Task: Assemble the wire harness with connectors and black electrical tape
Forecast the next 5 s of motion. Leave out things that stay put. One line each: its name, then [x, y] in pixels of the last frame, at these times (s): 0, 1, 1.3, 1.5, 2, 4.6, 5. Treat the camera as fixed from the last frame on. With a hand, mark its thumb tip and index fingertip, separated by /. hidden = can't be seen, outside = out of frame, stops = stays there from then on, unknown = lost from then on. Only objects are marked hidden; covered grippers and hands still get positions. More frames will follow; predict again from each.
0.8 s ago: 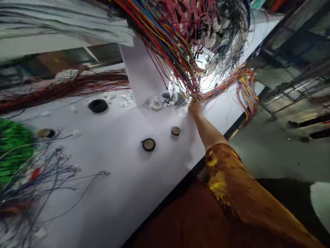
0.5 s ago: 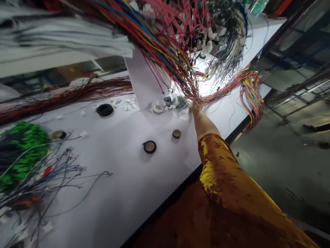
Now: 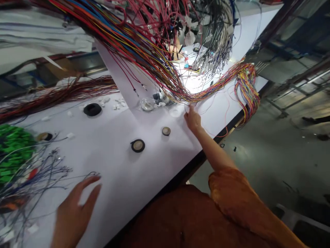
multicolored wire harness: hidden hidden hidden hidden hidden [148, 162] [139, 169]
blue-grey wire bundle with white connectors: [23, 193] outside outside outside hidden outside outside
right hand: [187, 114]/[188, 109] [140, 157]/[145, 140] [128, 150]/[130, 139] [128, 150]/[129, 140] [12, 83]/[21, 73] [141, 181]/[143, 180] [138, 176]/[144, 173]

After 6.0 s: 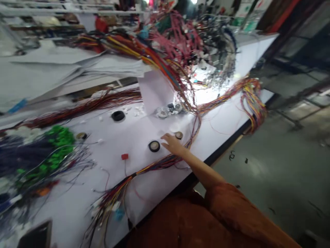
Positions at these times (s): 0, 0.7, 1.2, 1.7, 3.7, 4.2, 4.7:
multicolored wire harness: [150, 167] [150, 167] [151, 165] [154, 163] [165, 162] [163, 165] [160, 166]
black electrical tape roll with tan core: [154, 146] [147, 137] [149, 138] stops
right hand: [161, 144]/[160, 139] [143, 143]/[144, 133] [131, 178]/[128, 178] [134, 175]/[135, 174] [136, 189]/[134, 185] [135, 189]/[131, 184] [134, 186]/[131, 183]

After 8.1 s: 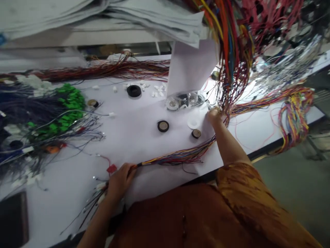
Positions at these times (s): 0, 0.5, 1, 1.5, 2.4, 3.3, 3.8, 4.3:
multicolored wire harness: [161, 161] [160, 161] [173, 159] [180, 159] [178, 159] [178, 156] [159, 162] [160, 158]
black thread snips: hidden [178, 143] [131, 181] [126, 187] [136, 175] [125, 182] [193, 132] [203, 125]
left hand: [134, 170]/[135, 168] [134, 169]/[135, 167] [134, 167]/[135, 167] [135, 165]/[134, 167] [135, 169]/[136, 168] [134, 160]/[134, 158] [136, 171]/[136, 164] [133, 166]/[135, 161]
right hand: [205, 110]/[209, 108] [186, 142]/[184, 139] [148, 164]/[150, 163] [152, 164]/[151, 164] [152, 159]/[152, 159] [152, 161]/[152, 162] [198, 123]/[192, 126] [190, 122]/[186, 118]

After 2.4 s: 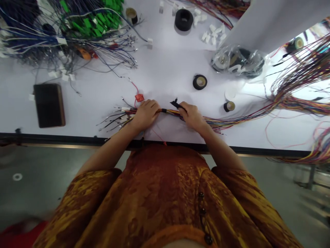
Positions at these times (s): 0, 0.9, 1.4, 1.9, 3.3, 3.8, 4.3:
multicolored wire harness: [205, 120] [206, 118] [184, 116] [185, 113] [176, 106] [178, 105] [181, 105]
black thread snips: [177, 105] [164, 108] [245, 95] [275, 85] stops
left hand: [159, 112]/[159, 112] [160, 104]/[158, 103] [160, 114]/[161, 108] [159, 108]/[160, 106] [161, 107]/[160, 107] [159, 106]/[161, 102] [157, 108]/[165, 101]
right hand: [179, 109]/[177, 110] [179, 111]/[177, 113] [243, 94]/[233, 96] [238, 88]/[233, 83] outside unknown

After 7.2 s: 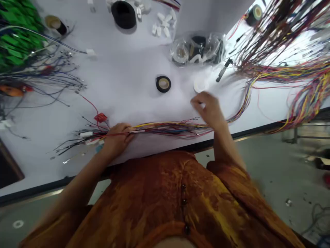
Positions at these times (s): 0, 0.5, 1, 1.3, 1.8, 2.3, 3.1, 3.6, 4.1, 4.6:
multicolored wire harness: [155, 127] [153, 133] [159, 131] [159, 129] [163, 130] [162, 125] [159, 122] [150, 119] [150, 114] [156, 115]
left hand: [134, 133]/[135, 131] [130, 148]/[132, 139] [148, 133]/[148, 132] [147, 129]/[148, 128] [150, 131]/[149, 129] [150, 125]/[148, 122] [150, 122]/[148, 120] [125, 121]/[127, 117] [130, 113]/[125, 108] [127, 115]/[128, 111]
right hand: [192, 102]/[190, 100] [170, 135]/[166, 133] [168, 132]/[167, 128] [167, 139]/[164, 135] [165, 138]/[162, 137] [163, 139]/[161, 137] [161, 132]/[159, 130] [161, 127]/[162, 127] [178, 123]/[179, 124] [200, 135]/[198, 134]

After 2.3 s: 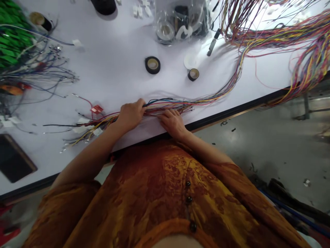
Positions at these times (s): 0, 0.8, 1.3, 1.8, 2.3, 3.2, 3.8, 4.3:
multicolored wire harness: [157, 107] [153, 103] [143, 100] [141, 92] [150, 97] [141, 81] [149, 86] [152, 87]
thin red wire with white connector: hidden hidden hidden hidden [178, 116] [178, 121] [150, 124] [146, 118]
left hand: [145, 108]/[143, 106] [144, 104]/[143, 104] [119, 104]/[122, 102] [122, 94]/[118, 92] [121, 99]/[122, 97] [107, 82]/[106, 80] [119, 92]/[118, 89] [123, 89]/[122, 87]
right hand: [161, 120]/[158, 119] [157, 113]/[155, 113] [156, 106]/[157, 106] [170, 96]/[172, 98] [194, 105]/[193, 106] [207, 133]/[202, 132] [176, 123]/[173, 124] [197, 68]/[198, 72]

